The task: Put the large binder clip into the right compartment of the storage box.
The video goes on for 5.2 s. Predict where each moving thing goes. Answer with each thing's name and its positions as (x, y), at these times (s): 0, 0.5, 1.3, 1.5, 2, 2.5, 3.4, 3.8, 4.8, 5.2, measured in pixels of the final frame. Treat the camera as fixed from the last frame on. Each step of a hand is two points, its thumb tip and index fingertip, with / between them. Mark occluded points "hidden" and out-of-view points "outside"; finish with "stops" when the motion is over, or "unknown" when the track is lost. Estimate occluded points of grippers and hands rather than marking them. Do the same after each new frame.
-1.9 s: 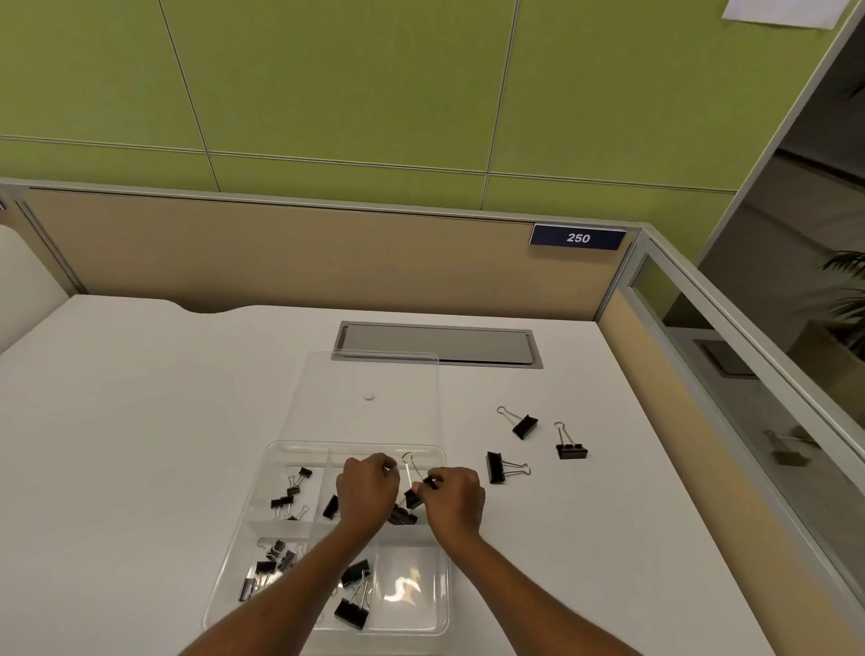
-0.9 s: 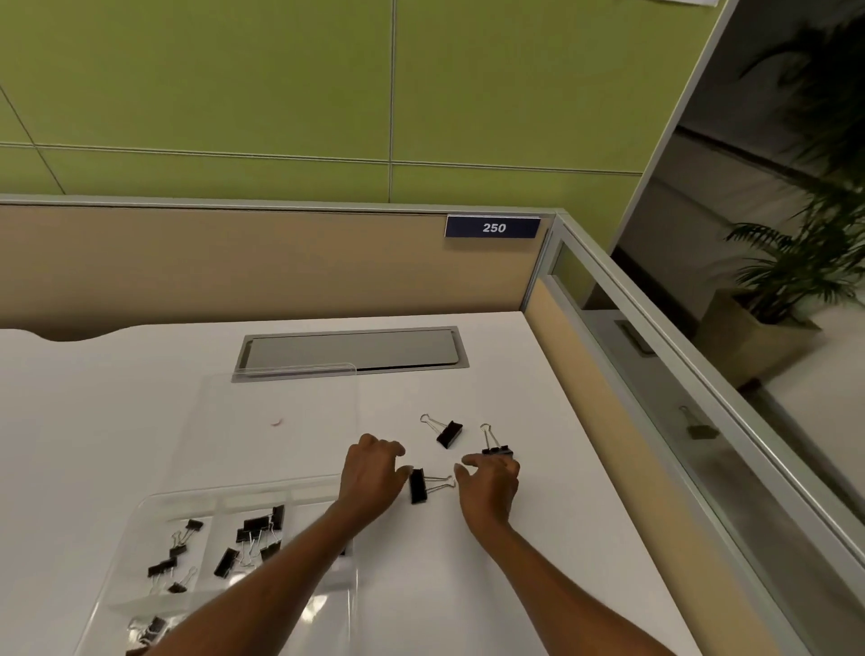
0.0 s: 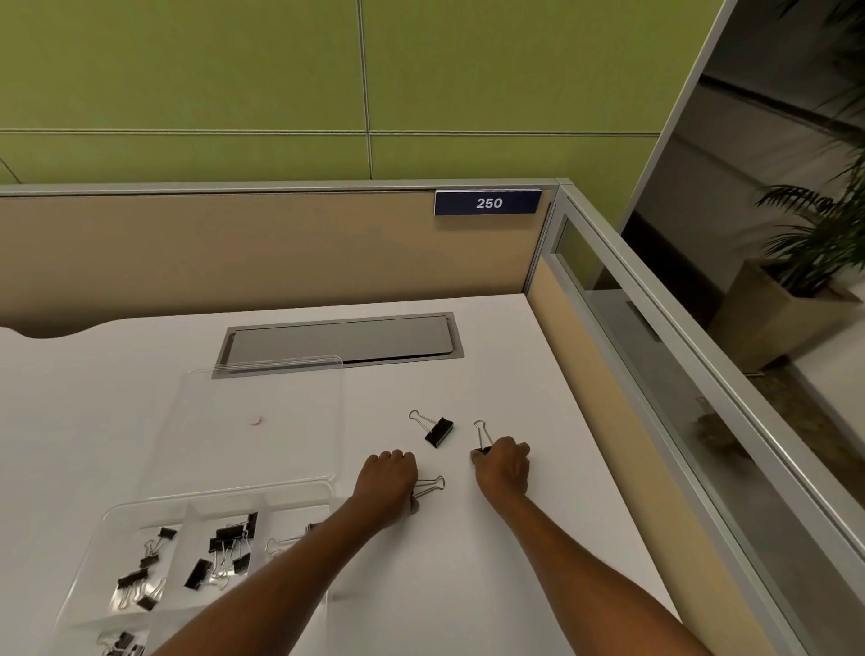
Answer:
large black binder clip: (418, 490) (402, 478) (275, 542) (272, 559) (271, 570) (279, 558) hidden hidden hidden hidden
large black binder clip: (485, 446) (477, 460) (321, 530) (305, 545) (293, 558) (298, 554) hidden hidden hidden hidden
large black binder clip: (438, 430) (438, 430) (438, 430) (438, 430) (438, 430) (438, 430) (437, 431) (436, 427) (364, 481) (314, 526)
left hand: (403, 544)/(397, 498) (405, 480)/(394, 471) (276, 513)/(266, 539) (273, 527)/(266, 550) (259, 538)/(272, 527) (260, 504)/(275, 503) (383, 428)/(372, 420) (390, 422)/(376, 415) (304, 446)/(299, 445) (243, 486)/(240, 485)
right hand: (474, 454)/(494, 456) (468, 465)/(479, 467) (326, 519)/(324, 522) (309, 532)/(315, 531) (307, 531)/(315, 525) (302, 519)/(311, 499) (432, 431)/(443, 421) (429, 433)/(445, 419) (356, 480)/(365, 481) (306, 521)/(334, 524)

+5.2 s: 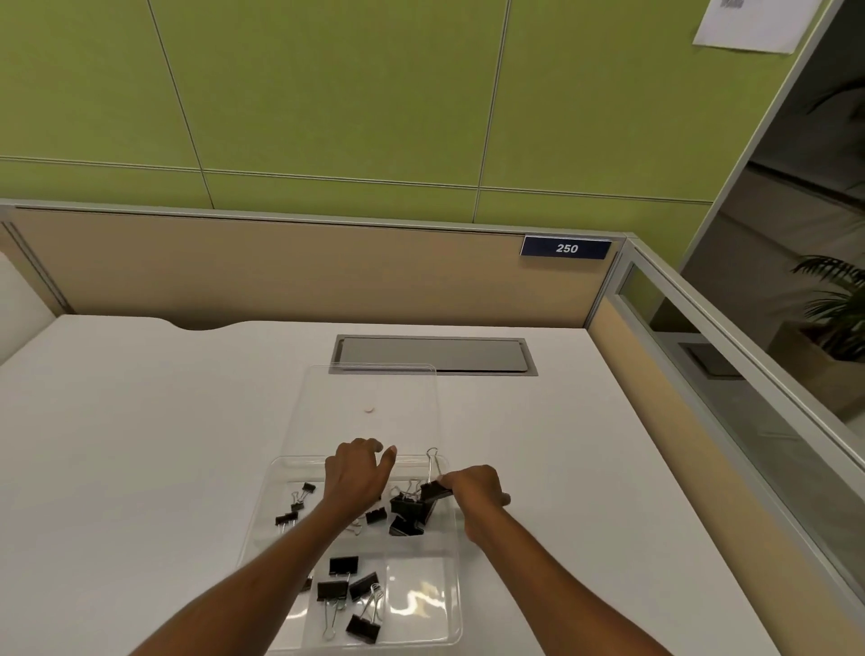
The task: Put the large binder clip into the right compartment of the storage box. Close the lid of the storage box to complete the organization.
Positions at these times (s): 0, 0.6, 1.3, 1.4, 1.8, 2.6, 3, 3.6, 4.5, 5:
large black binder clip: (435, 490) (412, 510) (405, 505) (405, 505) (405, 505) (405, 505) (405, 505) (405, 505) hidden hidden
clear plastic lid with orange dot: (369, 410) (369, 410) (369, 410) (369, 410) (369, 410) (369, 410) (368, 408) (372, 380) (356, 474) (352, 523)
left hand: (390, 445)/(379, 448) (372, 462)/(362, 461) (359, 450)/(348, 448) (360, 445)/(349, 443) (366, 436)/(352, 432) (329, 397)/(300, 402) (326, 397)/(294, 403) (309, 358)/(287, 371) (268, 477)/(285, 461) (271, 548)/(273, 495)
right hand: (437, 479)/(457, 486) (430, 507)/(435, 499) (427, 541)/(428, 521) (427, 533)/(431, 521) (414, 469)/(420, 465) (410, 405)/(433, 409) (402, 408)/(435, 404) (416, 368)/(453, 372) (441, 482)/(441, 446) (414, 529)/(438, 480)

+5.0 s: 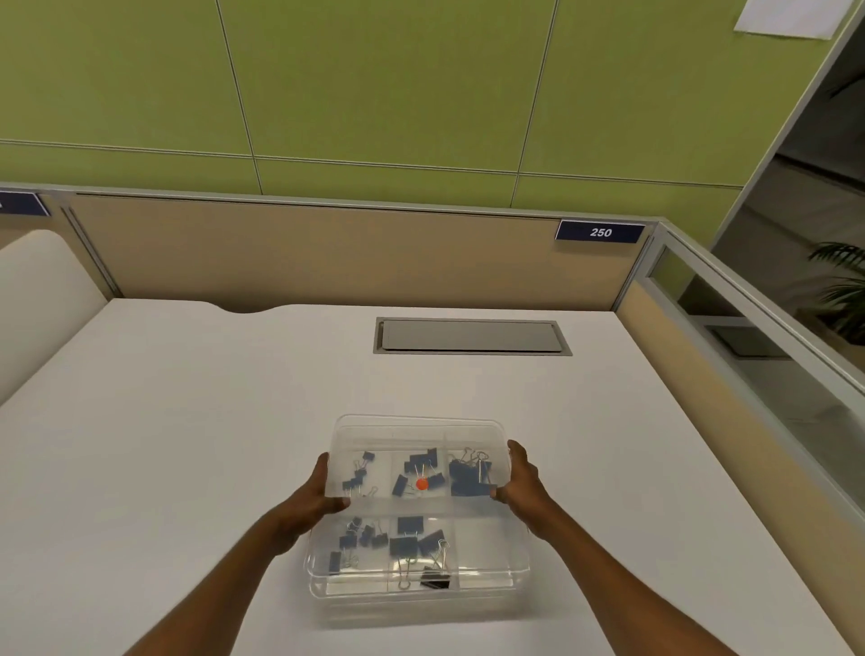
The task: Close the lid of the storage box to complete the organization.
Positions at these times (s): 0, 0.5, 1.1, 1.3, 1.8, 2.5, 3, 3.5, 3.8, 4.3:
left hand: (367, 499)/(353, 457) (360, 499)/(347, 463) (383, 436)/(340, 417) (397, 427)/(361, 397) (398, 428)/(364, 399) (399, 451)/(366, 414) (396, 493)/(362, 456) (398, 495)/(367, 458) (398, 493)/(369, 456) (399, 489)/(368, 465)
right hand: (479, 490)/(497, 447) (487, 487)/(500, 446) (488, 438)/(507, 425) (467, 435)/(485, 408) (458, 433)/(480, 404) (459, 458)/(483, 427) (467, 499)/(489, 462) (464, 503)/(487, 462) (463, 501)/(487, 462) (474, 499)/(487, 474)

